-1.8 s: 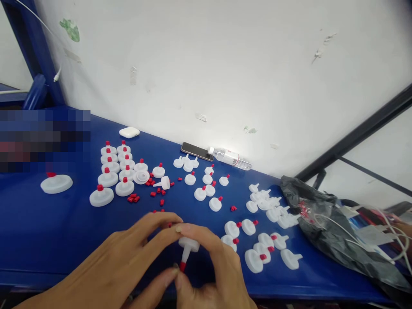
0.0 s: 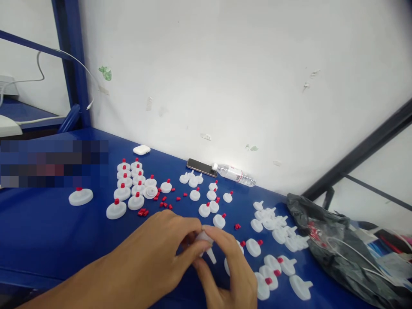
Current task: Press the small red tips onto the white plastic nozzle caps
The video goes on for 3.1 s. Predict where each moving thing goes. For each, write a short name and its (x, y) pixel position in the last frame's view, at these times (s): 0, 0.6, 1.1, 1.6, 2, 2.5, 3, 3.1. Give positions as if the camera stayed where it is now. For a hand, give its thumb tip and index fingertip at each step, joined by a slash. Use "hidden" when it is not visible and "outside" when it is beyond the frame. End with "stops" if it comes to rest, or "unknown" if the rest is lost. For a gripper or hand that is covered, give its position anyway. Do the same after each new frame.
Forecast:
white nozzle cap: (205, 243) (205, 245) (202, 247) (202, 256) (204, 260) (205, 257) (208, 255) hidden
small red tip: (174, 241) (174, 241) hidden hidden hidden (206, 241) (207, 258) (209, 260)
left hand: (203, 235)/(192, 253) (159, 240)/(169, 243) (186, 218)/(195, 228) (210, 252)/(215, 266) (210, 241)/(215, 256) (209, 244)/(216, 255) (202, 258)/(237, 261) (198, 256)/(236, 263)
right hand: (199, 247)/(200, 231) (204, 245)/(198, 233) (199, 249)/(197, 229) (198, 257)/(192, 257) (196, 256)/(195, 256) (192, 256)/(194, 241) unknown

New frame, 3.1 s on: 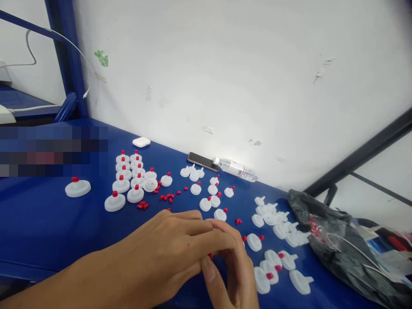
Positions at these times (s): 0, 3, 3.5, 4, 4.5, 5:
left hand: (198, 250)/(238, 260) (197, 259)/(210, 268) (197, 264)/(211, 267) (195, 265)/(210, 267) (193, 264)/(209, 264) (193, 264)/(212, 263)

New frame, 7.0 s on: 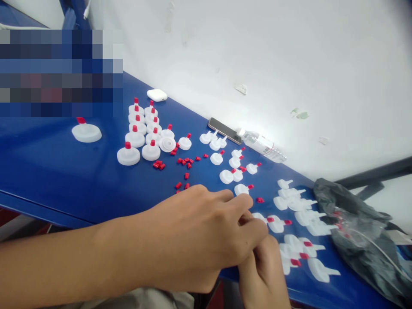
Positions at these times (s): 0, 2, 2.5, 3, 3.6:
left hand: (216, 236)/(235, 240) (212, 236)/(235, 241) (211, 241)/(237, 243) (212, 241)/(249, 242) (209, 237)/(247, 238)
right hand: (234, 217)/(209, 217) (233, 217)/(204, 230) (234, 217)/(209, 228) (237, 221)/(205, 228) (235, 218)/(205, 218)

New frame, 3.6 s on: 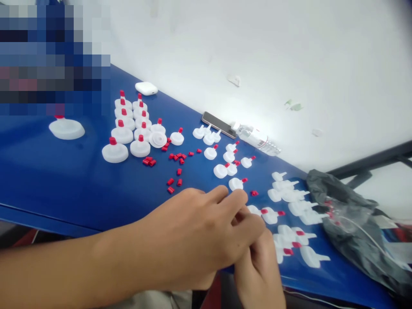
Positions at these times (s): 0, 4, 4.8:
right hand: (228, 213)/(198, 214) (246, 183)/(249, 189) (233, 145)/(228, 155)

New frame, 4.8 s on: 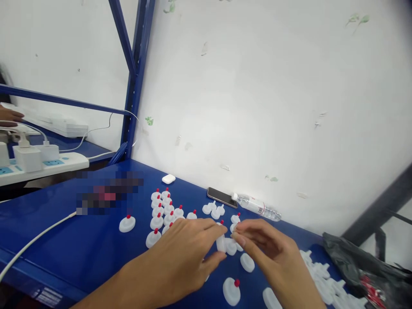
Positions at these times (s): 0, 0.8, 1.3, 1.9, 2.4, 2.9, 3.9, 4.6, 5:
white nozzle cap: (221, 244) (247, 266) (240, 249) (229, 255) (227, 260) stops
small red tip: hidden (264, 276) (243, 255) (233, 253) (229, 253) stops
white nozzle cap: hidden hidden hidden hidden hidden (301, 260) (244, 269) (253, 265) (245, 243)
small red tip: hidden hidden hidden hidden hidden hidden (231, 258) (235, 255) (230, 248)
left hand: (217, 254)/(220, 249) (251, 269)/(257, 260) (236, 248)/(249, 247) (185, 254)/(193, 264) (180, 260)/(184, 277) (186, 251)/(188, 270) (230, 246)/(236, 264) (236, 249)/(245, 263) unknown
right hand: (231, 231)/(232, 234) (261, 283)/(230, 229) (227, 271)/(226, 231) (229, 243)/(222, 247) (278, 247)/(268, 246) (297, 264)/(298, 258) (239, 292)/(232, 266) (244, 283)/(244, 255) (236, 247)/(235, 231)

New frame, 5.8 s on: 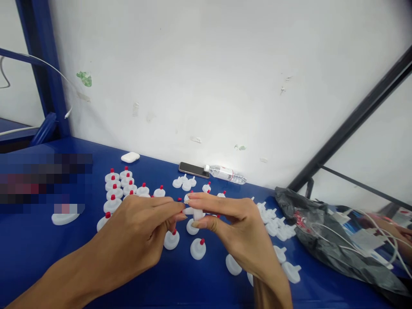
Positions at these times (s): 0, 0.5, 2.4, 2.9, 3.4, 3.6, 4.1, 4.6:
white nozzle cap: (198, 214) (210, 219) (211, 240) stops
small red tip: (183, 212) (199, 215) (216, 231) (216, 231) hidden hidden hidden hidden
white nozzle cap: hidden hidden (269, 217) (256, 202) (199, 227) (199, 228) (199, 226) (197, 219)
left hand: (167, 208)/(181, 224) (182, 212)/(181, 220) (133, 241)/(157, 232) unknown
right hand: (190, 218)/(187, 203) (203, 224)/(193, 207) (270, 218)/(266, 214) (255, 192)/(249, 185) (192, 229)/(185, 193) (193, 229)/(183, 196) (189, 234)/(177, 210) (191, 230)/(179, 210)

